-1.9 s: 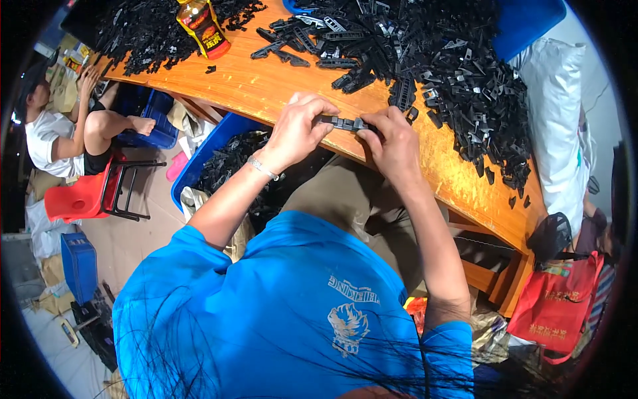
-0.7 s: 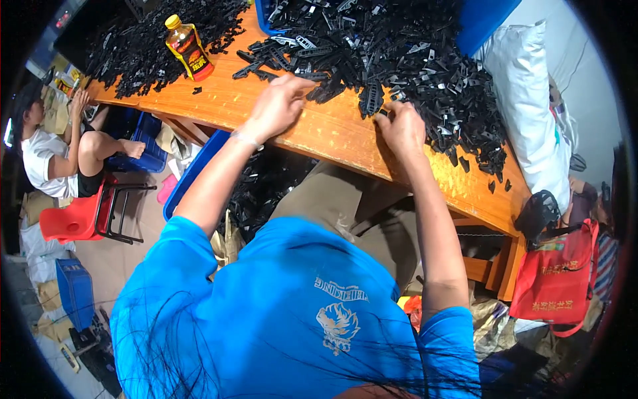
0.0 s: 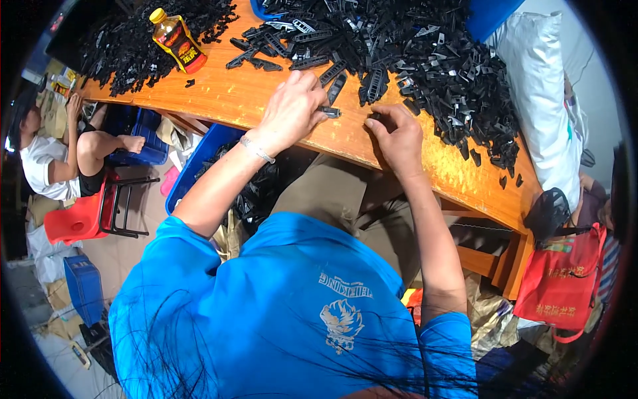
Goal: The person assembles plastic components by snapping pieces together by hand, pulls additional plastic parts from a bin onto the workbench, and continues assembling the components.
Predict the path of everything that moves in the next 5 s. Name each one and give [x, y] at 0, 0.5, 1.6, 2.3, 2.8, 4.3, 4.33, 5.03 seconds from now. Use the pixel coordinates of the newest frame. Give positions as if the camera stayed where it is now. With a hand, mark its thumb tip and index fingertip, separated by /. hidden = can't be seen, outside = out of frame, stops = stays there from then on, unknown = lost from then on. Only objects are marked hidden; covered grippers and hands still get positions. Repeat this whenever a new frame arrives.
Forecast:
small black plastic clip lever: [377, 117] [337, 113] hidden hidden hidden hidden hidden hidden
long black plastic clip body: [337, 88] [337, 88] [338, 94] [327, 118] [325, 110] hidden hidden hidden
small black plastic clip lever: hidden hidden [404, 112] [362, 119] [345, 113] hidden hidden hidden
long black plastic clip body: [331, 74] [331, 74] [331, 74] [331, 74] [331, 74] [359, 117] [358, 118] [344, 117]
small black plastic clip lever: hidden hidden hidden hidden hidden [393, 115] [392, 116] [365, 118]
left hand: [320, 114]/[323, 100] [311, 121]/[308, 109] [336, 103]/[330, 90] [325, 120]/[327, 107] [323, 121]/[319, 109] [345, 121]/[344, 109] [345, 123]/[344, 109] [339, 126]/[338, 115]
right hand: [370, 122]/[376, 109] [339, 119]/[342, 109] [404, 115]/[408, 109] [366, 128]/[368, 122] [345, 121]/[350, 114] [385, 117]/[395, 107] [384, 117]/[395, 108] [370, 126]/[373, 115]

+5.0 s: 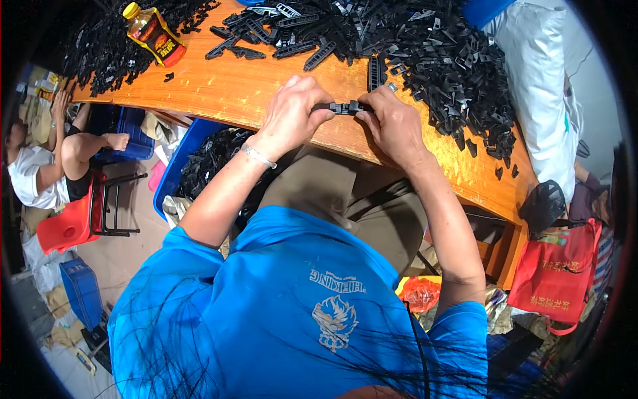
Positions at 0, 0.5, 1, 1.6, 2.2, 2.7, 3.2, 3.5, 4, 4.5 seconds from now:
small black plastic clip lever: [355, 107] [339, 108] hidden hidden hidden hidden hidden hidden hidden hidden
long black plastic clip body: [319, 56] [319, 56] [320, 54] [324, 84] [325, 98] hidden hidden hidden hidden hidden
small black plastic clip lever: hidden hidden [388, 91] [376, 114] [346, 99] hidden hidden hidden hidden hidden
long black plastic clip body: hidden hidden hidden hidden hidden hidden [366, 50] [348, 70] [336, 95] hidden
small black plastic clip lever: hidden hidden hidden hidden hidden hidden hidden [396, 72] [370, 106] [379, 107]
left hand: [327, 115]/[326, 104] [319, 116]/[317, 106] [319, 70]/[313, 51] [310, 81]/[304, 73] [320, 104]/[317, 94] [261, 99]/[266, 87] [372, 92]/[368, 77] [339, 76]/[339, 60] [334, 91]/[339, 66] [350, 100]/[351, 83]
right hand: [360, 115]/[364, 103] [341, 117]/[343, 106] [394, 100]/[389, 93] [371, 118]/[376, 107] [350, 106]/[347, 92] [380, 102]/[382, 94] [396, 75]/[395, 69] [396, 77]/[399, 68] [374, 112]/[380, 104] [379, 112]/[384, 104]

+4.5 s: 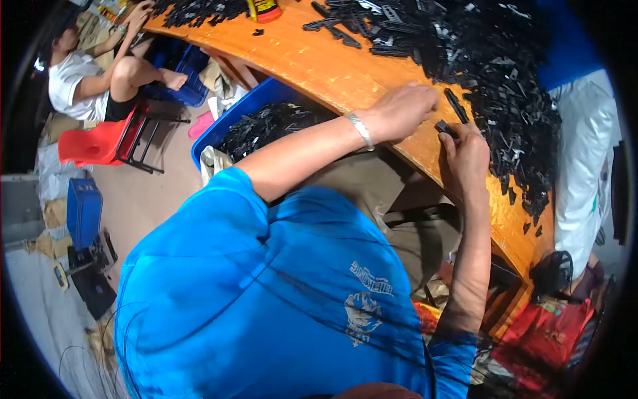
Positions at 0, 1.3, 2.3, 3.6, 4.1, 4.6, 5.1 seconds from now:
long black plastic clip body: hidden [417, 99] [424, 123] stops
small black plastic clip lever: [446, 130] [413, 108] hidden hidden hidden hidden hidden
small black plastic clip lever: hidden hidden hidden [462, 115] [442, 107] [440, 107] [446, 110]
left hand: [424, 114]/[430, 99] [398, 110]/[397, 99] [409, 100]/[415, 91] [407, 100]/[410, 92] [413, 96]/[421, 84] [430, 113]/[431, 111] [403, 99]/[405, 84]
right hand: [444, 134]/[451, 128] [415, 115]/[419, 108] [450, 106]/[456, 94] [469, 115]/[468, 109] [446, 115]/[448, 107] [440, 108]/[445, 95] [440, 112]/[446, 103]

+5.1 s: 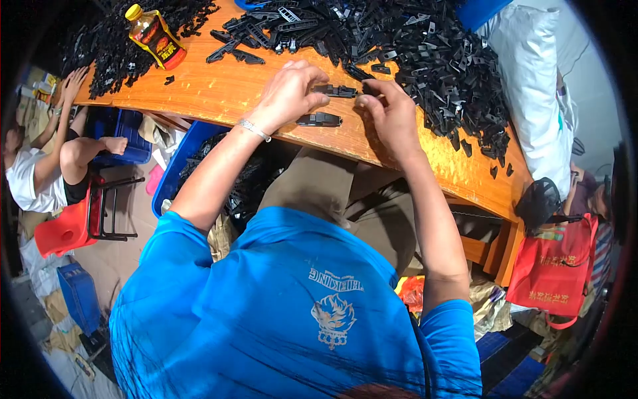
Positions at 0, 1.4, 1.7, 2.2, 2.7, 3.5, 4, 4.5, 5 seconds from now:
long black plastic clip body: [319, 120] [319, 120] [319, 120] [319, 120] [319, 120] [330, 135] hidden hidden hidden
long black plastic clip body: [335, 91] [335, 109] [335, 109] [335, 109] [335, 109] [324, 124] hidden hidden hidden
long black plastic clip body: [358, 73] [357, 76] [351, 82] [348, 82] [346, 80] hidden hidden hidden hidden
small black plastic clip lever: [381, 69] [383, 70] [376, 90] [376, 103] [359, 86] hidden hidden hidden hidden
long black plastic clip body: [247, 57] [247, 57] [247, 57] [247, 57] [247, 57] [247, 57] [247, 57] [264, 65] [312, 97]
small black plastic clip lever: hidden hidden hidden hidden hidden hidden [400, 88] [359, 85] [364, 98]
left hand: [323, 95]/[321, 80] [364, 91]/[350, 70] [344, 92]/[340, 78] [330, 88]/[328, 77] [332, 89]/[331, 80] [323, 141]/[330, 121] [244, 78]/[241, 66] [264, 74]/[260, 61] [308, 104]/[307, 86]
right hand: [363, 95]/[367, 84] [383, 72]/[385, 68] [368, 86]/[378, 90] [382, 104]/[381, 93] [361, 92]/[362, 83] [403, 107]/[403, 102] [408, 94]/[404, 84] [365, 94]/[373, 87] [364, 105]/[366, 95]

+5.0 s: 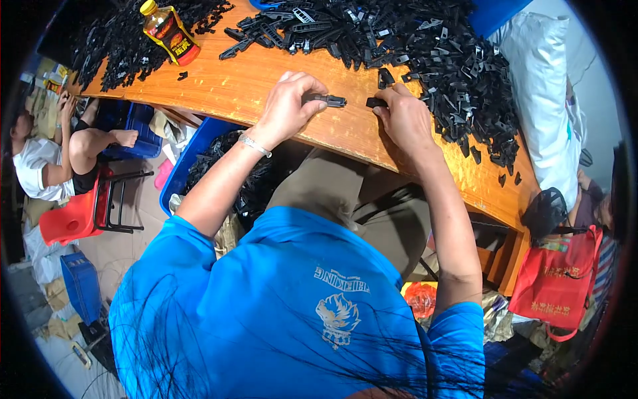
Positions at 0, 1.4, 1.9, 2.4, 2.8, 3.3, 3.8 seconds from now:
long black plastic clip body: [234, 49] [241, 48] [271, 74] [293, 95] [286, 97] hidden hidden
small black plastic clip lever: hidden [391, 81] [363, 106] [330, 98] [311, 96] hidden hidden
left hand: [320, 106]/[320, 89] [239, 58]/[233, 50] [262, 72]/[258, 66] [285, 101]/[285, 90] [287, 104]/[283, 93] [238, 102]/[242, 81] [264, 53]/[253, 34]
right hand: [376, 109]/[378, 99] [393, 86]/[401, 79] [366, 110]/[369, 99] [330, 106]/[334, 95] [310, 103]/[313, 91] [336, 106]/[340, 96] [385, 92]/[389, 85]

